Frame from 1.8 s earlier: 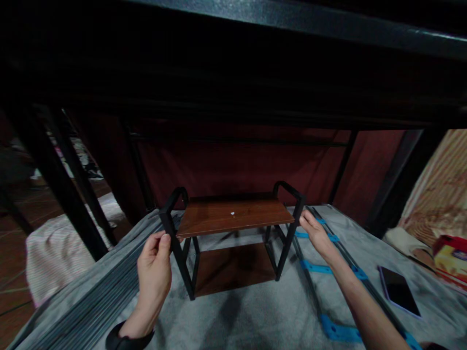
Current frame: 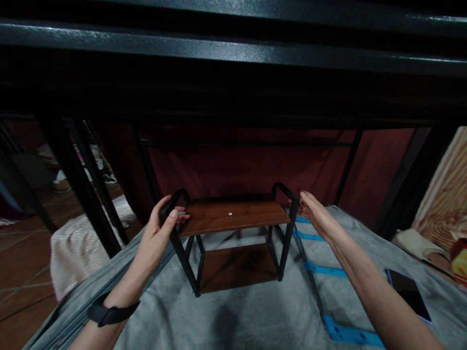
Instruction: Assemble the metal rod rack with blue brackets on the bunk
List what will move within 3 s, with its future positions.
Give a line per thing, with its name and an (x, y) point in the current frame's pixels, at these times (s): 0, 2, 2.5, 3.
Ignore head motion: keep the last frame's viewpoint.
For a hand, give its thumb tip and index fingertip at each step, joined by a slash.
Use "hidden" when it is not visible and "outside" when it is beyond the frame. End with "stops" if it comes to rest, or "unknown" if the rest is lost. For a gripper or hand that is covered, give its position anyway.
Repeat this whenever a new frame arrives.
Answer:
left hand: (176, 211)/(170, 197) (195, 199)/(196, 202) (196, 200)/(196, 203) (195, 204)/(193, 203)

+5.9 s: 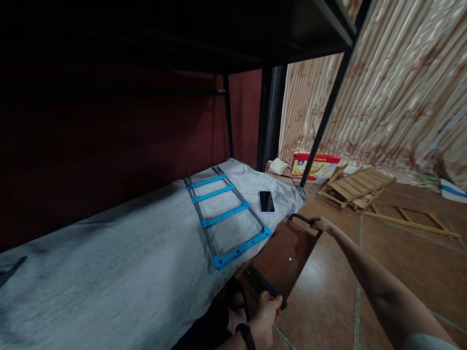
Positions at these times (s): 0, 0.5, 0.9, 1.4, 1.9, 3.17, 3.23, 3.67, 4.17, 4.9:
two-tier wooden shelf with black frame: (283, 259) (289, 268) (287, 271) (277, 269) stops
ladder-like side frame with blue brackets: (225, 213) (225, 213) (225, 213) (225, 213) (225, 213) (225, 213) (225, 213) (227, 215) (137, 232) (82, 327)
left hand: (280, 301)/(277, 301) (281, 296)/(278, 300) (268, 294)/(265, 301) (259, 300)/(249, 289) (237, 289)/(236, 307) unknown

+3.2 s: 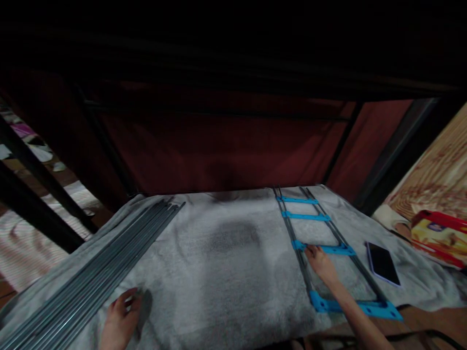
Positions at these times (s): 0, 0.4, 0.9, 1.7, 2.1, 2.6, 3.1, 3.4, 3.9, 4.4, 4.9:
ladder-like side frame with blue brackets: (324, 248) (323, 244) (264, 223) (216, 268) (212, 270) (218, 265) stops
gray metal rod: hidden hidden hidden hidden (117, 251) (297, 196) (282, 164) (273, 158) (278, 163) (274, 173) (266, 172)
right hand: (309, 251)/(308, 250) (302, 246)/(303, 247) (253, 232)/(255, 226) (177, 301)/(177, 289) (187, 280)/(190, 273) (268, 224)/(272, 238) (250, 223)/(254, 235) (245, 228)/(249, 239) (246, 231)/(251, 243) (243, 236)/(250, 247) (242, 236)/(247, 245)

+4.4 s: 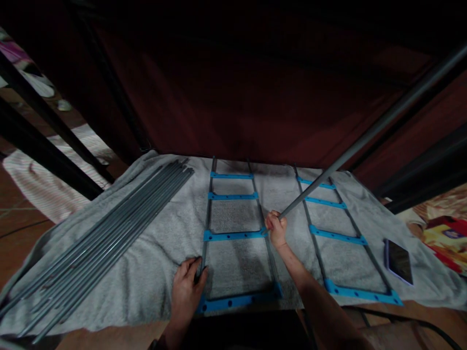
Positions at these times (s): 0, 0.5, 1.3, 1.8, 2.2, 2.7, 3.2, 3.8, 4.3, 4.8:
gray metal rod: (354, 151) (345, 149) (325, 161) stops
gray metal rod: hidden hidden (157, 217) (274, 192) (313, 172) (327, 125) (319, 117) (292, 112) (285, 118) (277, 129)
left hand: (204, 270)/(202, 259) (170, 268)/(171, 257) (142, 265)/(147, 262) (248, 230)/(251, 228) (221, 219)/(221, 212) (187, 237)/(190, 233) (188, 237)/(190, 234) (187, 238)/(189, 234) (187, 239)/(190, 235) (164, 239)/(170, 232)
right hand: (268, 214)/(272, 226) (267, 215)/(269, 223) (277, 267)/(273, 258) (283, 203)/(278, 199) (297, 171)/(293, 184) (279, 156)/(278, 169) (268, 158)/(270, 171) (258, 157)/(262, 169) (255, 158)/(260, 169) (258, 167)/(260, 166)

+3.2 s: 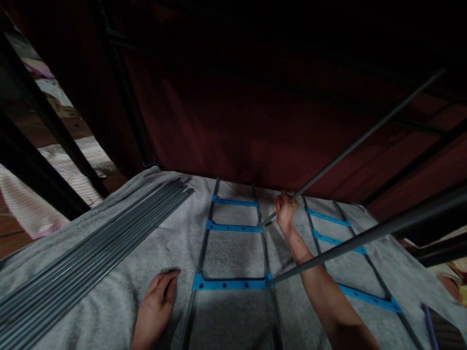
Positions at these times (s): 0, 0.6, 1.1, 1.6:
gray metal rod: (347, 153) (313, 145) (304, 149) (295, 161)
left hand: (176, 282)/(180, 275) (176, 283)/(179, 275) (175, 283)/(180, 276) (145, 285)/(156, 272)
right hand: (283, 191)/(284, 206) (271, 187)/(274, 201) (267, 188)/(271, 200) (270, 200)/(272, 199)

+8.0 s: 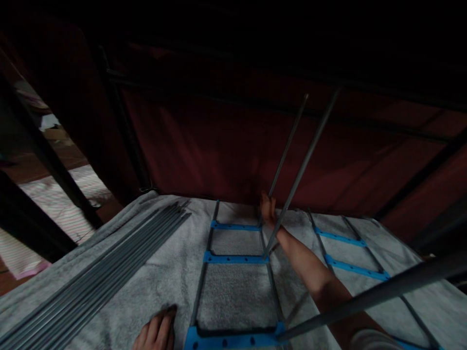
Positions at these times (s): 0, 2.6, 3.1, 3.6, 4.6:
ladder-like side frame with blue brackets: (236, 287) hidden hidden outside outside
gray metal rod: (387, 290) hidden hidden outside outside
gray metal rod: (301, 173) hidden hidden (251, 290) (251, 290)

